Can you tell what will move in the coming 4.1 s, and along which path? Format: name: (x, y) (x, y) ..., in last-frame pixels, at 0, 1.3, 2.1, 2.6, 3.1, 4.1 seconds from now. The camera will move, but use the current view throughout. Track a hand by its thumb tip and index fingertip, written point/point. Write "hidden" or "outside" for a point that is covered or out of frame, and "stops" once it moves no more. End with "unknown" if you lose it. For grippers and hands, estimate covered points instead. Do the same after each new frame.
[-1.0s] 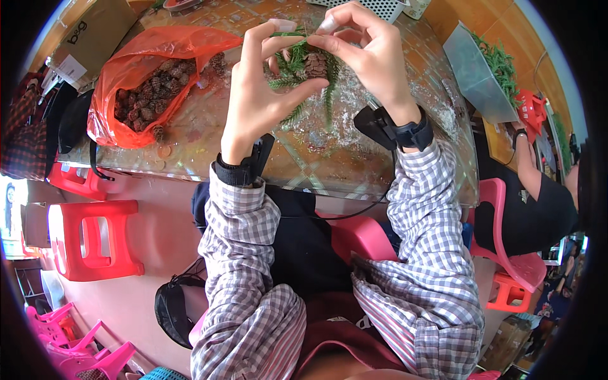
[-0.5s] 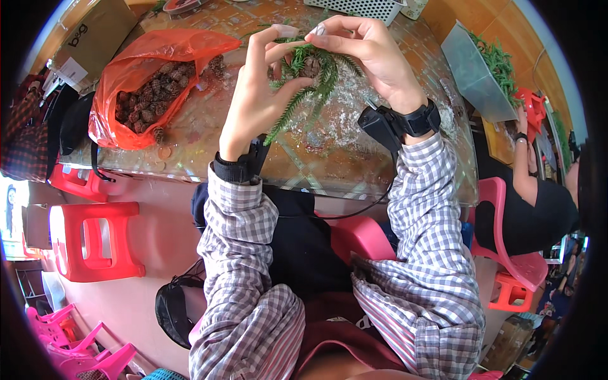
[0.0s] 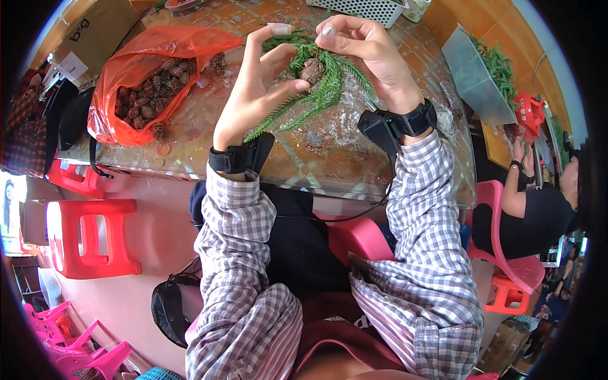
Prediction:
pine cone decoration with green sprigs: (312, 73) (289, 58) (293, 78) (330, 73) (268, 68) (301, 88)
yellow and black needle-nose pliers: hidden hidden hidden (382, 139) (394, 129) (378, 113)
left hand: (310, 86)/(287, 30) (287, 61)/(259, 16) (275, 59)/(302, 56) (343, 89)/(323, 37) (274, 67)/(245, 43) (303, 92)/(294, 74)
right hand: (326, 39)/(320, 37) (320, 39)/(308, 31) (334, 56)/(319, 52) (374, 59)/(370, 56) (393, 125)/(402, 122) (398, 156)/(359, 121)

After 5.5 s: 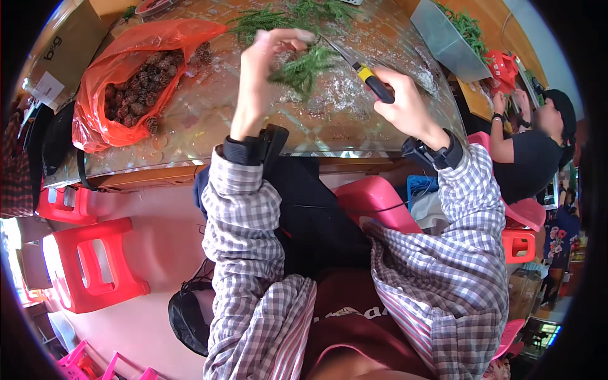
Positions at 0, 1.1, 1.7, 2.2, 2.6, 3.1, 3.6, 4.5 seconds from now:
pine cone decoration with green sprigs: (302, 68) (310, 91) (310, 87) (311, 88) (314, 89) (316, 86) (315, 85) (312, 73)
yellow and black needle-nose pliers: (362, 71) (376, 89) (378, 86) (377, 90) (380, 89) (378, 88) (377, 91) (389, 73)
left hand: (304, 46)/(304, 25) (309, 66)/(306, 31) (309, 66)/(302, 28) (309, 67)/(301, 30) (313, 69)/(306, 31) (319, 69)/(308, 28) (314, 67)/(292, 28) (304, 59)/(284, 34)
right hand: (379, 106)/(370, 89) (394, 125)/(378, 97) (396, 128)/(377, 97) (396, 129)/(379, 98) (397, 129)/(381, 96) (395, 126)/(384, 108) (395, 124)/(383, 106) (410, 103)/(401, 81)

